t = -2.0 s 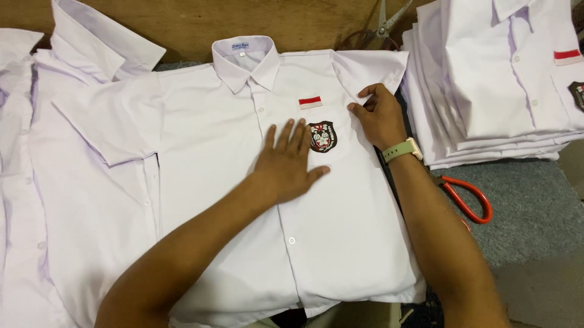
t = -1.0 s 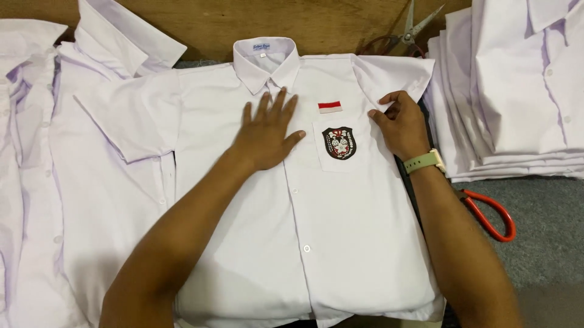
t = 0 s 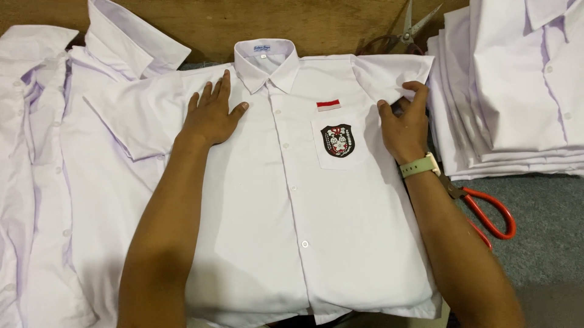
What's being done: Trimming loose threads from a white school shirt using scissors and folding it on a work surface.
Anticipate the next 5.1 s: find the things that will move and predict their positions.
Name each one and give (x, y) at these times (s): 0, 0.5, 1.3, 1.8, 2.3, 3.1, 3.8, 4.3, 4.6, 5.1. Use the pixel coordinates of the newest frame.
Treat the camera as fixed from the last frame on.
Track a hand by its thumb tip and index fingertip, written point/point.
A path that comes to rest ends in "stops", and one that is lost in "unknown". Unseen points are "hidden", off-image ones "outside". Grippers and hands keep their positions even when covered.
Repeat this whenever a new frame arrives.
left hand: (244, 103)/(226, 76) (245, 103)/(228, 78) (246, 103)/(229, 80) (246, 103)/(229, 77) (246, 102)/(229, 77) (222, 91)/(201, 81) (146, 69)/(149, 58) (251, 101)/(230, 80) (282, 124)/(270, 88) (289, 137)/(275, 102)
right hand: (386, 104)/(406, 86) (410, 94)/(413, 102) (436, 82)/(435, 82) (484, 79)/(464, 77) (468, 79)/(461, 77) (312, 84)/(330, 70) (392, 56)/(382, 57) (285, 107)/(286, 90) (282, 106)/(286, 88) (292, 104)/(284, 91)

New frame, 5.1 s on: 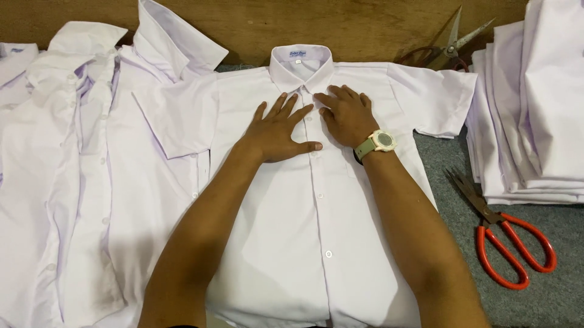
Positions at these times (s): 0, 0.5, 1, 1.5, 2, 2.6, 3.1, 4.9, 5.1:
left hand: (322, 145)/(309, 107) (319, 145)/(305, 107) (318, 143)/(307, 107) (315, 133)/(318, 117) (300, 168)/(305, 144) (290, 246)/(306, 208) unknown
right hand: (324, 110)/(317, 96) (309, 93)/(306, 83) (306, 88)/(307, 81) (306, 89)/(306, 81) (304, 89)/(307, 82) (303, 89)/(309, 85) (304, 88)/(310, 86) (303, 88)/(306, 80) (304, 89)/(307, 81)

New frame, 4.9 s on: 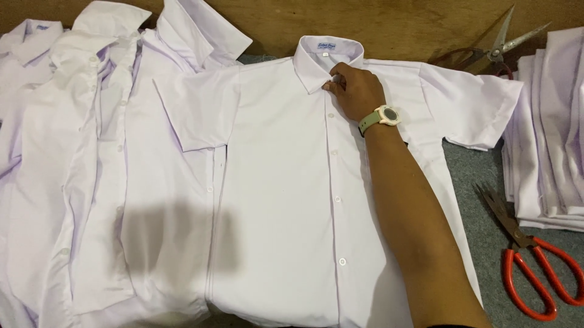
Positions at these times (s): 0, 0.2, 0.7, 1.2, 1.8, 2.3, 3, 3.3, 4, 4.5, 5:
left hand: outside/(338, 313) (323, 210)/(324, 196) (323, 211)/(338, 193) (316, 203)/(320, 202) (320, 166)/(337, 150) (333, 179)/(342, 163) (341, 193)/(346, 152) (340, 194)/(343, 150) (321, 251)/(330, 213) (322, 299)/(341, 259) (332, 323)/(339, 269)
right hand: (328, 85)/(332, 76) (328, 87)/(333, 78) (329, 86)/(332, 78) (329, 85)/(333, 77) (328, 86)/(332, 78) (328, 86)/(332, 77) (358, 97)/(359, 78) (351, 148)/(354, 126) (360, 139)/(364, 118) stops

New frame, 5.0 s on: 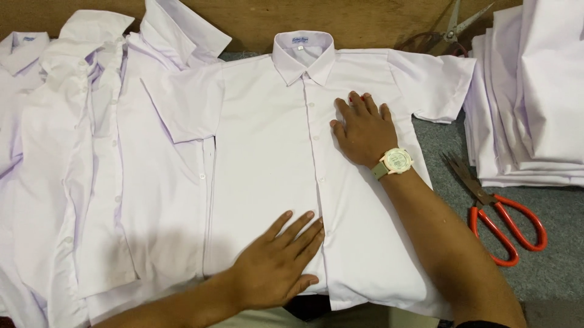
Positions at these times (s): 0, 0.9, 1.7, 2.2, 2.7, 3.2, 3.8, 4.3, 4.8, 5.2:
white school shirt with badge and flag patch: (320, 165) (322, 164) (323, 167) (323, 169) (323, 172) (321, 171) (323, 175) (316, 179) stops
left hand: (319, 280)/(323, 234) (318, 321)/(326, 290) unknown
right hand: (337, 123)/(339, 105) (305, 144)/(296, 131) (310, 203)/(302, 179) (317, 239)/(307, 208) (313, 250)/(303, 208) (315, 245)/(301, 208) (316, 273)/(308, 256) (309, 323)/(306, 318) outside outside/(346, 312)

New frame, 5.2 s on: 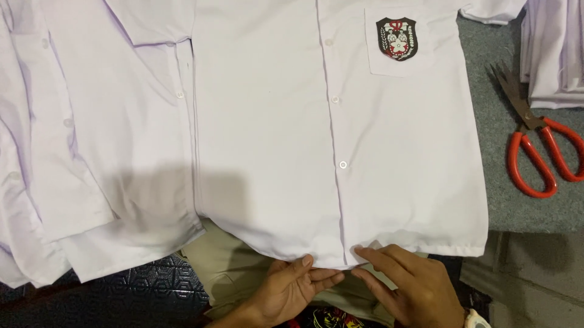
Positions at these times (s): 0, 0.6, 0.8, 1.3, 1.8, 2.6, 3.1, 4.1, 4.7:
white school shirt with badge and flag patch: (334, 95) (334, 95) (335, 93) (338, 88) (340, 86) (330, 45) (333, 60) (332, 46) (334, 43)
red-handled scissors: (532, 125) (532, 125) (532, 125) (532, 125) (532, 125) (532, 125) (532, 125) (532, 135) (433, 207)
left hand: (307, 260)/(318, 268) (306, 254)/(311, 262) (302, 254)/(310, 262) (236, 257)/(232, 231) (189, 213)/(192, 199) (193, 26)/(192, 27) (210, 135)/(200, 117) (337, 143)/(352, 126) (338, 142)/(331, 137)
right hand: (357, 273)/(358, 246) (371, 269)/(373, 268) (416, 248)/(417, 243) (473, 242)/(493, 245) (539, 196)/(557, 184) (489, 7)/outside (458, 137)/(466, 129) (532, 172)/(557, 144) (434, 237)/(460, 196)

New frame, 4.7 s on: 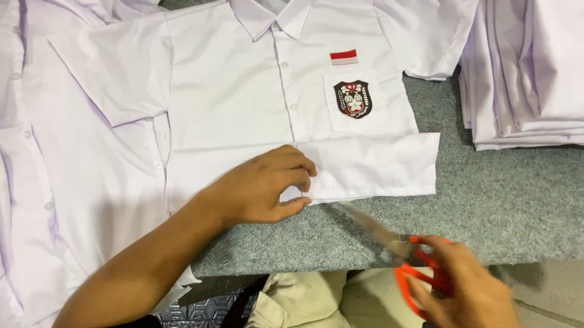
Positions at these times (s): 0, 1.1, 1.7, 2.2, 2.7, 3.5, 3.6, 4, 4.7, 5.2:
white school shirt with badge and flag patch: (294, 113) (291, 109) (290, 110) (289, 110) (289, 110) (289, 110) (289, 110) (288, 110) (288, 111) (280, 110)
red-handled scissors: (401, 251) (362, 230) (356, 230) (352, 230) (353, 232) (352, 229) (352, 228) (351, 228) (355, 233) (515, 207)
left hand: (307, 199)/(300, 195) (307, 182)/(302, 188) (306, 183)/(303, 188) (305, 183)/(302, 187) (306, 183)/(302, 187) (305, 182)/(301, 186) (305, 182)/(302, 187) (303, 182)/(301, 187) (298, 178)/(298, 186) (193, 79)/(200, 86)
right hand: (409, 277)/(426, 236) (374, 264)/(382, 230) (371, 262)/(376, 228) (371, 262)/(377, 226) (372, 262)/(378, 226) (371, 260)/(375, 226) (370, 260)/(375, 225) (368, 259)/(375, 225) (377, 263)/(383, 225) (515, 227)/(539, 200)

